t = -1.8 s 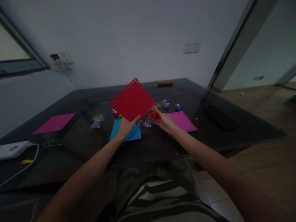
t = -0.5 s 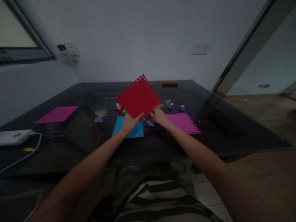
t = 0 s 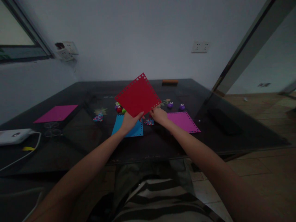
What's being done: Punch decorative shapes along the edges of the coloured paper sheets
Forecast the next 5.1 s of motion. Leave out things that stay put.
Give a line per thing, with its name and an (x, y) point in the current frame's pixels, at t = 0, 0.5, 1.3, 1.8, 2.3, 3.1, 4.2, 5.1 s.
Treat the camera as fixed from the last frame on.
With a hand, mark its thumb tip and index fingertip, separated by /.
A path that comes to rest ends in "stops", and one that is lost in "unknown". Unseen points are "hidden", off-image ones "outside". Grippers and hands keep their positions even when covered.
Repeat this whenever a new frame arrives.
red paper sheet: (138, 97) (138, 97) (138, 97) (137, 96) (137, 98) (141, 100) (152, 108) (156, 110)
red craft punch: hidden (155, 113) (156, 111) (155, 110) (159, 104) (178, 101) hidden hidden
left hand: (144, 112)/(143, 117) (144, 112)/(143, 116) (143, 112)/(143, 117) (142, 112)/(142, 116) (143, 111)/(143, 117) (144, 114)/(144, 119) (151, 120)/(149, 124) (148, 116)/(148, 119)
right hand: (150, 110)/(152, 112) (155, 106)/(151, 109) (155, 106)/(153, 108) (155, 104)/(152, 107) (155, 105)/(157, 103) (176, 104)/(176, 102) (163, 108)/(164, 108) (167, 108)/(168, 107)

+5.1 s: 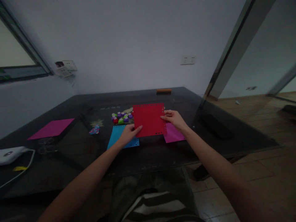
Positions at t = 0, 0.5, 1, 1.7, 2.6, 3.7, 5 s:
red paper sheet: (149, 120) (168, 115) (177, 127) (176, 129) stops
left hand: (142, 126)/(143, 129) (145, 128)/(147, 133) (163, 133)/(165, 131) (165, 136)/(166, 130) (166, 138)/(166, 130) (166, 138)/(166, 131) (122, 131)/(122, 125)
right hand: (160, 117)/(161, 116) (178, 114)/(179, 113) (185, 124)/(186, 121) (183, 125)/(184, 122) (183, 125)/(183, 122) (185, 126)/(184, 124) (144, 124)/(143, 122)

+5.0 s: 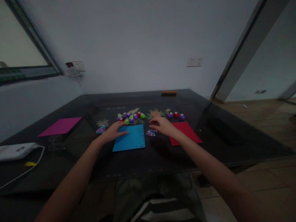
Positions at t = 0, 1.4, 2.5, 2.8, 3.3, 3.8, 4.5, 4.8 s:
bright blue paper sheet: (130, 137) (130, 137) (130, 135) (129, 132) (134, 121) (148, 111) (153, 114) (153, 114)
left hand: (127, 132)/(128, 125) (127, 136)/(126, 125) (120, 134)/(118, 137) (119, 131)/(116, 134) (123, 122)/(120, 128) (139, 117)/(137, 123) (144, 121)/(142, 126) (144, 121)/(142, 126)
right hand: (150, 126)/(149, 124) (138, 134)/(139, 125) (138, 134)/(140, 126) (138, 126)/(141, 124) (144, 117)/(148, 121) (157, 114)/(158, 116) (161, 118)/(160, 120) (160, 118)/(160, 121)

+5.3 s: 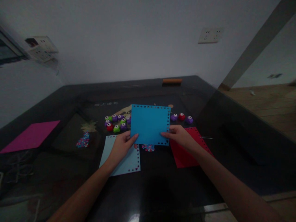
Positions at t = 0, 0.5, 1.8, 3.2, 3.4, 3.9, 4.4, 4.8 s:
bright blue paper sheet: (150, 125) (152, 125) (152, 126) (154, 124) (153, 124) (153, 125) (153, 124) (160, 113)
purple craft punch: (107, 124) (107, 124) (107, 124) (107, 124) (107, 124) (107, 124) (100, 119) (125, 129)
left hand: (139, 135)/(136, 141) (136, 133)/(135, 139) (135, 133)/(135, 136) (107, 126)/(106, 121) (108, 127)/(107, 122) (109, 127)/(108, 123) (105, 120)/(101, 116) (131, 131)/(130, 123)
right hand: (161, 133)/(161, 135) (160, 135)/(161, 137) (160, 136)/(161, 136) (161, 135)/(161, 133) (161, 135)/(161, 134) (160, 136)/(161, 135) (160, 135)/(160, 133) (164, 128)/(164, 128)

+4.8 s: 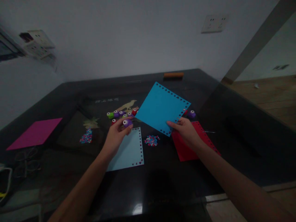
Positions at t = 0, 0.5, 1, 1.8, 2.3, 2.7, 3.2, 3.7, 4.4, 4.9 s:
bright blue paper sheet: (162, 108) (163, 108) (162, 109) (159, 111) (159, 113) stops
purple craft punch: (127, 124) (145, 132) (147, 134) (148, 137) stops
left hand: (134, 126)/(133, 119) (145, 132)/(147, 127) (149, 135)/(149, 130) (151, 137)/(151, 131) (151, 136)/(152, 134) stops
right hand: (167, 122)/(167, 122) (164, 124)/(166, 124) (162, 127)/(162, 126) (160, 129)/(163, 132) (158, 132)/(160, 133) (157, 132)/(159, 121) stops

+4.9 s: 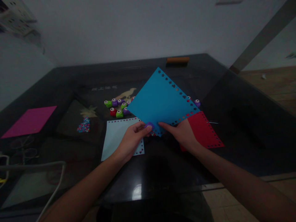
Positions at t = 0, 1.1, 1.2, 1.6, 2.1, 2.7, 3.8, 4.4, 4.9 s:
bright blue paper sheet: (162, 102) (162, 101) (162, 101) (162, 101) (162, 101) (161, 101) (166, 98) (168, 96) (168, 95)
right hand: (159, 122)/(162, 109) (159, 122)/(163, 108) (159, 122)/(162, 108) (159, 122)/(163, 109) (159, 123)/(162, 110) (159, 123)/(164, 107) (162, 119)/(165, 107) (165, 116)/(168, 104) (165, 117)/(167, 106)

